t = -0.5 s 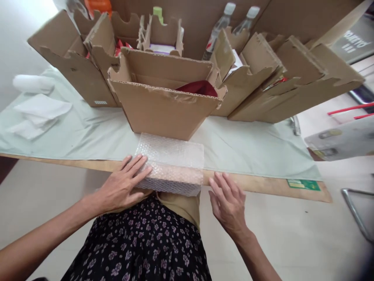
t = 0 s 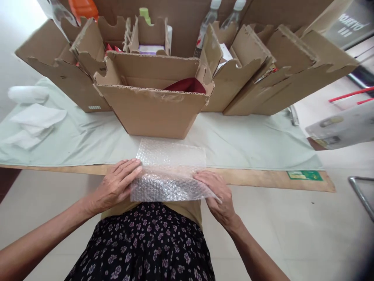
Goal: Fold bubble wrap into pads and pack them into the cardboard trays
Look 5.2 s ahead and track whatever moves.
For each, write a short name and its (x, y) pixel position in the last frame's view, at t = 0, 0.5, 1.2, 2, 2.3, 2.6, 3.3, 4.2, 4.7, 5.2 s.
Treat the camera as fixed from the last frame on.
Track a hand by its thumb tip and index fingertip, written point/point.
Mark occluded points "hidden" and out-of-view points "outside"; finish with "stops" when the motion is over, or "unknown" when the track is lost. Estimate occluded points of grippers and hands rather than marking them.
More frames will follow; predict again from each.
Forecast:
bubble wrap sheet: (171, 173) (171, 162) (171, 170) (153, 170) (156, 162) (156, 161) (151, 163) (149, 173) (171, 153) (194, 11)
left hand: (134, 181)/(145, 169) (143, 162)/(143, 150) (136, 159)/(137, 155) (134, 183)/(147, 159) (143, 170)/(145, 156) (143, 168)/(146, 157) (144, 169)/(148, 161) (148, 174)/(144, 151) (139, 145)/(131, 114) (123, 108)/(127, 95)
right hand: (202, 184)/(191, 178) (203, 168)/(206, 159) (196, 178)/(197, 171) (168, 202)/(159, 179) (163, 177)/(169, 158) (164, 184)/(166, 164) (166, 170)/(161, 164) (161, 179)/(160, 162) (182, 159)/(175, 155) (205, 44)/(199, 28)

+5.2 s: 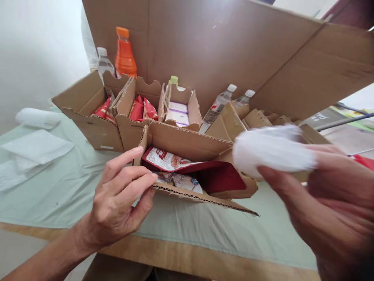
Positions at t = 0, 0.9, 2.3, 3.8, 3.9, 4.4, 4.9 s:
bubble wrap sheet: (270, 151) (175, 181) hidden (253, 184) stops
cardboard tray with maroon pouches: (190, 170) (187, 168) (129, 180) (208, 169) (203, 159) (207, 113) (207, 113)
left hand: (146, 185)/(161, 181) (145, 185)/(160, 181) (109, 237)/(96, 200) (220, 272)/(227, 227) (222, 253)/(223, 210) (212, 207)/(213, 190) (181, 228)/(191, 217)
right hand: (261, 162)/(258, 149) (184, 175)/(193, 186) (186, 229)/(185, 199) unknown

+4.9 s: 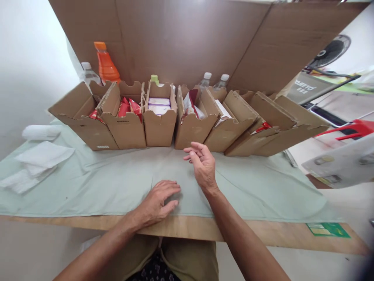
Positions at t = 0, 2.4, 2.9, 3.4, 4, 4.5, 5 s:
cardboard tray with white and purple packs: (160, 116) (160, 116) (160, 116) (160, 116) (200, 150) (209, 149) (210, 148)
bubble wrap strip: (22, 180) (35, 171) (28, 157) (54, 189) (157, 205) (169, 201) (175, 223)
left hand: (175, 201)/(184, 192) (36, 175)/(38, 167) outside (17, 172)/(18, 175) (164, 180)/(160, 183) (176, 179)/(173, 182) (171, 203)/(173, 209)

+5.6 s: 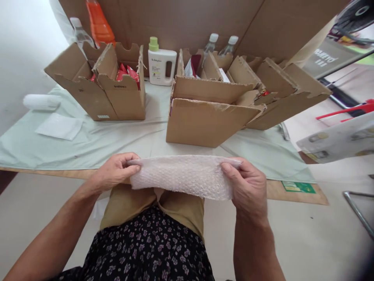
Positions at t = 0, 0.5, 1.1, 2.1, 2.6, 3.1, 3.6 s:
bubble wrap strip: (183, 176) (182, 167) (183, 167) (178, 168) (183, 172) (184, 177) (238, 79)
left hand: (142, 167)/(140, 170) (154, 164)/(155, 149) (160, 179)/(161, 161) (149, 160)/(150, 154) (153, 165)/(151, 151) (153, 171)/(156, 175) (174, 78)/(176, 83)
right hand: (221, 163)/(220, 165) (212, 165)/(217, 151) (208, 180)/(211, 165) (207, 165)/(208, 156) (213, 171)/(218, 156) (215, 181)/(208, 183) (286, 93)/(281, 90)

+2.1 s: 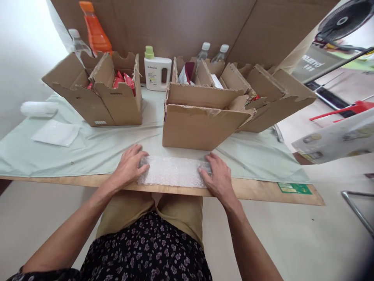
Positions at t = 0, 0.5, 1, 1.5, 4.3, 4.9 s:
cardboard tray with white and purple packs: (202, 118) (202, 118) (202, 118) (202, 118) (213, 140) (141, 125)
bubble wrap strip: (174, 172) (177, 177) (178, 181) (218, 96) (159, 72) (159, 72)
left hand: (145, 164)/(146, 158) (149, 170)/(147, 156) (148, 175)/(151, 179) (164, 86)/(167, 91) (164, 152)/(155, 123) (157, 187)/(127, 158)
right hand: (202, 168)/(204, 159) (208, 174)/(213, 159) (211, 184)/(204, 186) (269, 99)/(265, 96) (254, 150)/(258, 130) (170, 98)/(175, 89)

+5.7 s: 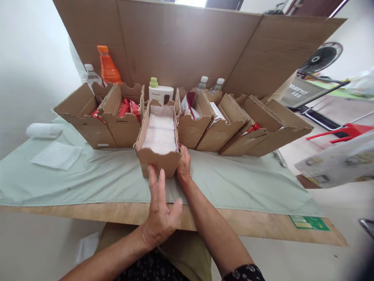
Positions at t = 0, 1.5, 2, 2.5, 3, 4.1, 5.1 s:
cardboard tray with white and purple packs: (160, 140) (161, 106) stops
cardboard tray with red snack packets: (125, 116) (119, 116) (138, 167) (175, 178) (181, 147) stops
bubble wrap sheet: (57, 155) (57, 155) (57, 155) (57, 155) (57, 155) (113, 182) (161, 194)
left hand: (175, 196)/(164, 171) (150, 190)/(156, 185) (118, 201)/(97, 182) (142, 203)/(133, 183) (126, 173)/(123, 159) (116, 197)/(115, 200) (126, 195)/(125, 196)
right hand: (182, 145)/(175, 145) (135, 122)/(129, 114) (186, 172)/(180, 174) (201, 204)/(200, 195) (197, 177)/(199, 170) (190, 196)/(188, 189) (189, 199)/(184, 202)

